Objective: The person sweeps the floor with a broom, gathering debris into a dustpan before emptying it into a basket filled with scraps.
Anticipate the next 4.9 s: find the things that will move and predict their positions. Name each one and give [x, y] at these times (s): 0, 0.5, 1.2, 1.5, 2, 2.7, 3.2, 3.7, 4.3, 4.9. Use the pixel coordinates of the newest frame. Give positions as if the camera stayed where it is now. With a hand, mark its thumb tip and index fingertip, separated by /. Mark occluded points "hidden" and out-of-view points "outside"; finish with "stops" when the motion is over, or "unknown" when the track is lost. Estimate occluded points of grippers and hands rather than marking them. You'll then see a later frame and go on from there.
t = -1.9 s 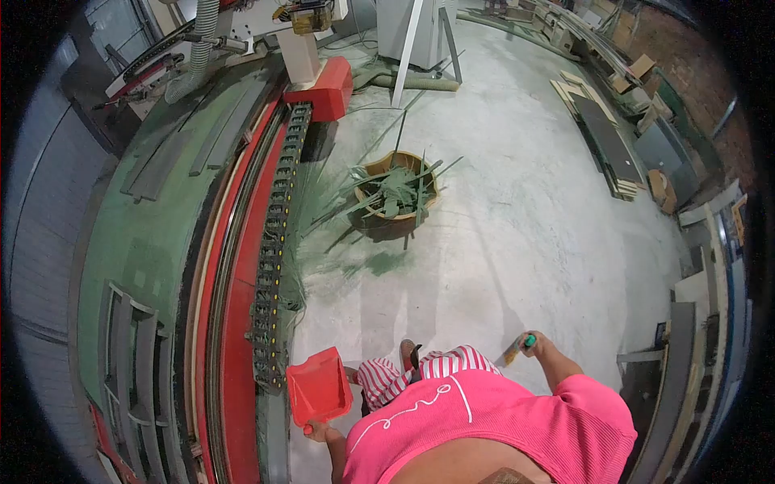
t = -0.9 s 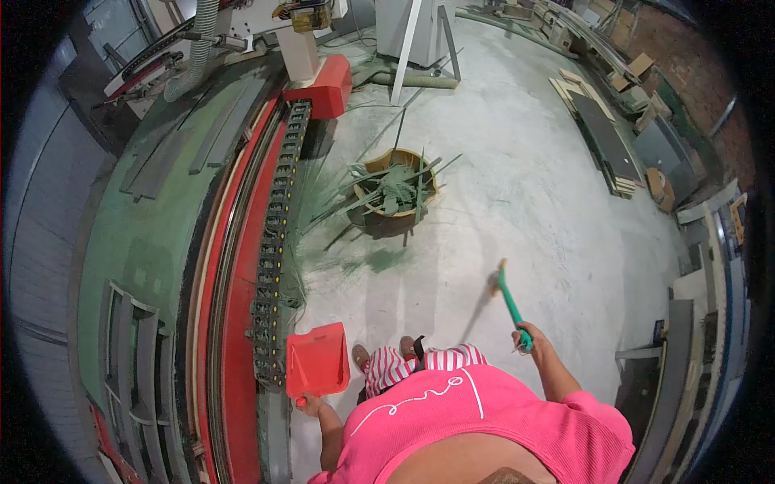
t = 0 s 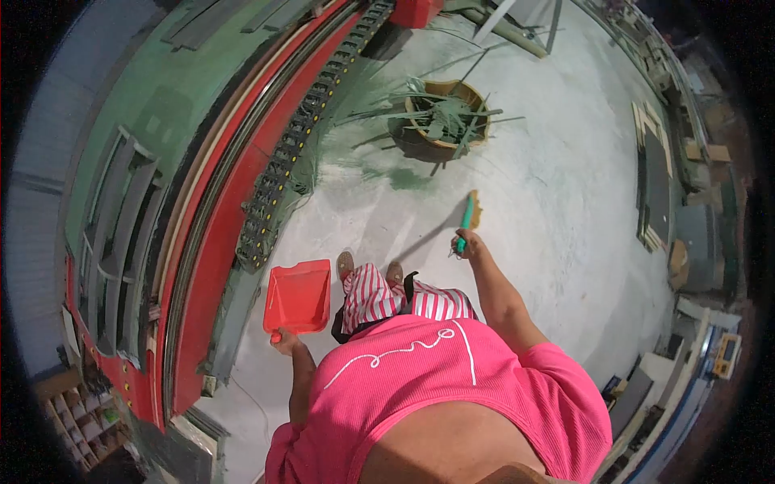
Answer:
red dustpan: [298, 298] [300, 300] [298, 288] [301, 295] [298, 307] [287, 271] [269, 252] [259, 239] [258, 219] [263, 239]
green-handled broom: [467, 219] [451, 215] [489, 266] [465, 238] [448, 201] [441, 192] [338, 140] [370, 156] [328, 127] [353, 136]
left hand: [279, 330]/[277, 334] [282, 334]/[279, 334] [281, 320]/[276, 322] [283, 326]/[280, 328] [279, 338]/[278, 342] [260, 311]/[260, 309] [245, 284]/[242, 290] [236, 263]/[233, 271] [222, 247]/[224, 249] [241, 261]/[233, 271]
right hand: [458, 229]/[459, 234] [477, 247]/[481, 250] [490, 269]/[491, 274] [463, 251]/[463, 256] [459, 226]/[460, 232] [451, 218]/[453, 223] [358, 154]/[361, 162] [398, 175]/[401, 183] [346, 137]/[346, 145] [377, 152]/[381, 160]

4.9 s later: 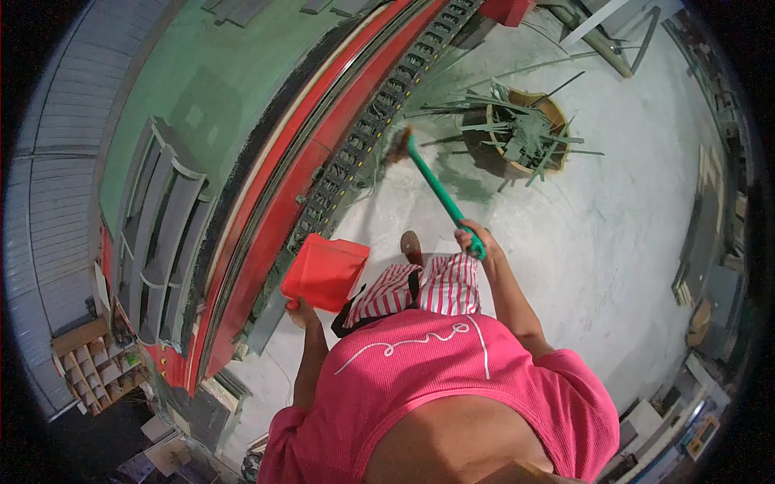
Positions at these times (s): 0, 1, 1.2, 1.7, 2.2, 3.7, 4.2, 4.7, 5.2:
red dustpan: [325, 272] [345, 245] [345, 245] [341, 247] [346, 241] [346, 249] [356, 231] [352, 241] [357, 241]
green-handled broom: [440, 192] [476, 226] [440, 218] [496, 238] [438, 240] [501, 188] [518, 236] stops
left hand: [300, 295]/[291, 301] [313, 267]/[306, 270] [313, 264]/[308, 267] [311, 268]/[305, 272] [316, 262]/[311, 267] [313, 267]/[305, 273] [320, 249]/[312, 250] [318, 256]/[310, 256] [321, 260]/[315, 261]
right hand: [463, 220]/[465, 230] [497, 268]/[494, 276] [464, 250]/[463, 255] [513, 272]/[512, 282] [473, 274]/[473, 276] [515, 210]/[510, 214] [532, 264]/[527, 269] [531, 293]/[538, 276] [531, 275]/[532, 264]

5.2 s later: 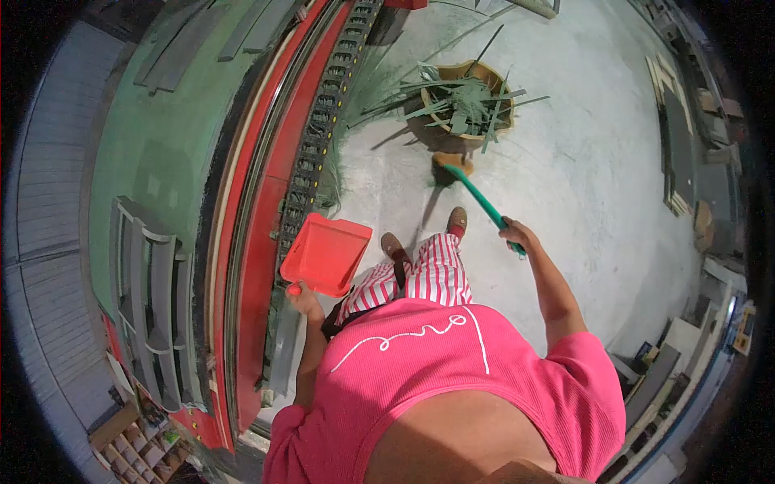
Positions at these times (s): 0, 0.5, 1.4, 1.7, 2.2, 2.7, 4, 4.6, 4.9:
red dustpan: [327, 254] [326, 256] [323, 247] [325, 243] [326, 244] [325, 245] [325, 251] [339, 234] [347, 265]
green-handled broom: [481, 202] [452, 173] [412, 198] [451, 211] [446, 224] [450, 225] [477, 196] [528, 220] [556, 197]
left hand: [299, 281]/[295, 284] [298, 278]/[291, 282] [297, 268]/[289, 273] [298, 267]/[290, 271] [301, 267]/[291, 270] [300, 268]/[290, 272] [299, 272]/[290, 276] [314, 259]/[303, 264] [330, 297]/[323, 302]
right hand: [503, 233]/[502, 221] [472, 211]/[473, 197] [439, 220]/[437, 230] [475, 230]/[474, 240] [482, 260]/[480, 268] [483, 250]/[484, 253] [500, 216]/[497, 224] [532, 247]/[534, 248] [550, 213]/[551, 216]

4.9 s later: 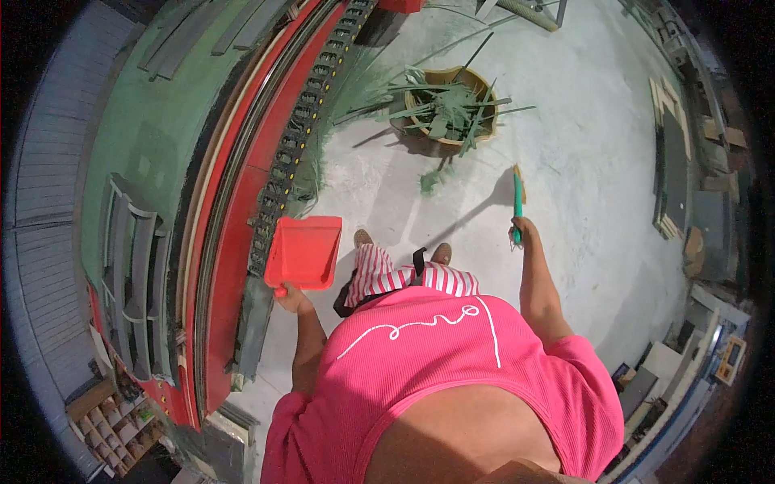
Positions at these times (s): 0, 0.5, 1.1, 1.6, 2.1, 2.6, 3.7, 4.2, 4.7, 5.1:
red dustpan: [304, 252] [343, 302] [346, 293] [356, 292] [357, 314] [351, 284] [363, 280] [369, 286] [369, 293] [369, 294]
green-handled broom: [518, 203] [483, 202] [501, 213] [467, 203] [477, 209] [447, 204] [484, 203] [504, 223] [499, 225] [489, 237]
left hand: [284, 280]/[279, 285] [331, 334]/[329, 339] [337, 328]/[334, 335] [340, 326]/[337, 328] [345, 342]/[342, 347] [332, 317]/[329, 322] [340, 312]/[334, 312] [347, 311]/[343, 318] [348, 317]/[344, 324] [348, 319]/[342, 323]
right hand: [510, 218]/[512, 222] [499, 227]/[501, 222] [509, 236]/[509, 233] [494, 235]/[492, 221] [504, 232]/[499, 220] [475, 225]/[472, 231] [505, 215]/[505, 223] [537, 240]/[537, 247] [510, 251]/[511, 247] [509, 261]/[507, 255]

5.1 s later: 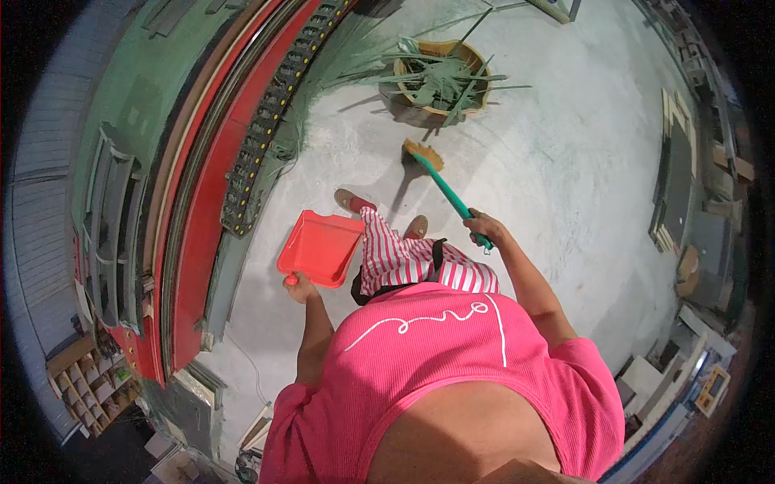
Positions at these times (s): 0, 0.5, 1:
green-handled broom: [449, 196] [426, 195] [446, 195]

